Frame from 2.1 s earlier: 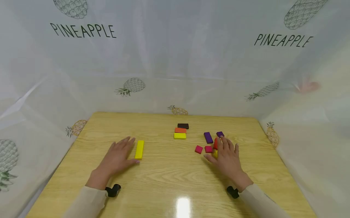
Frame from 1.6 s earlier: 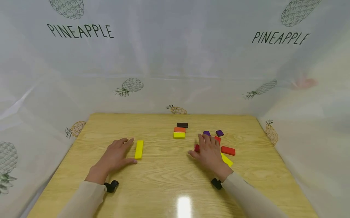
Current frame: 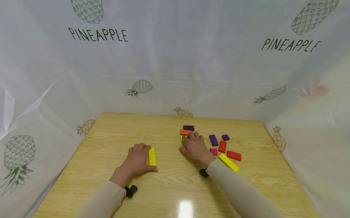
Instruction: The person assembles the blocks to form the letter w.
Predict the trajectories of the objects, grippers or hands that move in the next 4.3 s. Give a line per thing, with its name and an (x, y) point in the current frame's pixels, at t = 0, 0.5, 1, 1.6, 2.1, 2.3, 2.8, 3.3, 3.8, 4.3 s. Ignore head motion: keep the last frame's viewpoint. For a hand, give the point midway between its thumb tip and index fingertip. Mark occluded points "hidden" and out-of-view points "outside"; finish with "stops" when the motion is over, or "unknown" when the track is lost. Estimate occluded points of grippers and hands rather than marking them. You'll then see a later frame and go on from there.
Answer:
long yellow block: (153, 156) (158, 161) stops
short yellow block: (182, 139) (182, 139) (185, 138) (185, 138) (186, 138) (186, 138) (183, 137) (162, 140) (155, 142) (153, 143)
left hand: (154, 160) (160, 163) (158, 165) stops
right hand: (181, 145) (182, 145) (188, 142) (188, 142) (189, 142) (190, 142) (186, 142) (164, 142) (156, 144) (154, 144)

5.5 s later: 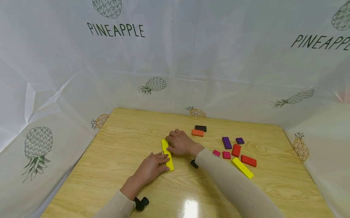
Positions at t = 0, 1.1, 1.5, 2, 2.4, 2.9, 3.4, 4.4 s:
right hand: (166, 145) (168, 144) (174, 143) (184, 144) (190, 143) (208, 146) (219, 154) (221, 157)

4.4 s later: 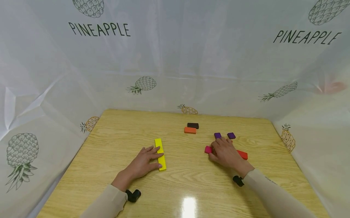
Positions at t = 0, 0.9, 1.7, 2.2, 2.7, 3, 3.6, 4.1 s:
pink square block: (208, 150) (185, 160) (173, 169) (170, 173) stops
right hand: (213, 153) (190, 163) (177, 172) (174, 175) stops

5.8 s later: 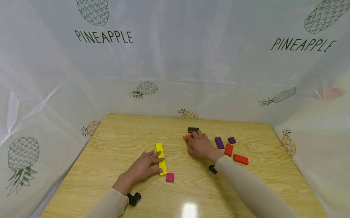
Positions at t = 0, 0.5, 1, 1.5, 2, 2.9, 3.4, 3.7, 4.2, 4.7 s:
orange block: (187, 137) (188, 137) (187, 139) (187, 142) (187, 145) (182, 161) (179, 166) stops
right hand: (188, 145) (192, 141) (189, 142) (189, 144) (191, 148) (185, 165) (183, 170) stops

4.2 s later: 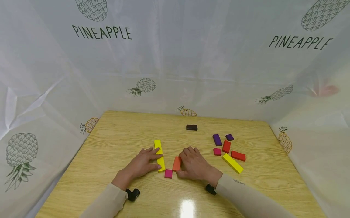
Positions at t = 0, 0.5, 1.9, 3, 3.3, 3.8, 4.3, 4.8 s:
black block: (191, 127) (191, 127) (189, 127) (194, 134) (193, 134) (193, 135) (191, 136) (183, 143)
right hand: (180, 168) (180, 168) (191, 132) (198, 138) (196, 137) (197, 139) (195, 139) (186, 145)

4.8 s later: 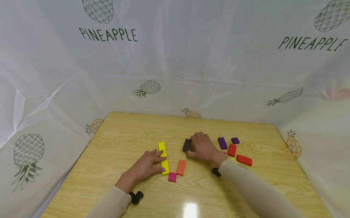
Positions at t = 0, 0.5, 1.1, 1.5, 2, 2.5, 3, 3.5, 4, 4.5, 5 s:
black block: (187, 145) (185, 149) (185, 150) (185, 152) stops
right hand: (191, 148) (188, 152) (187, 151) (187, 153) (186, 154) (186, 154) (186, 154) (192, 153) (200, 153) (212, 156) (217, 159)

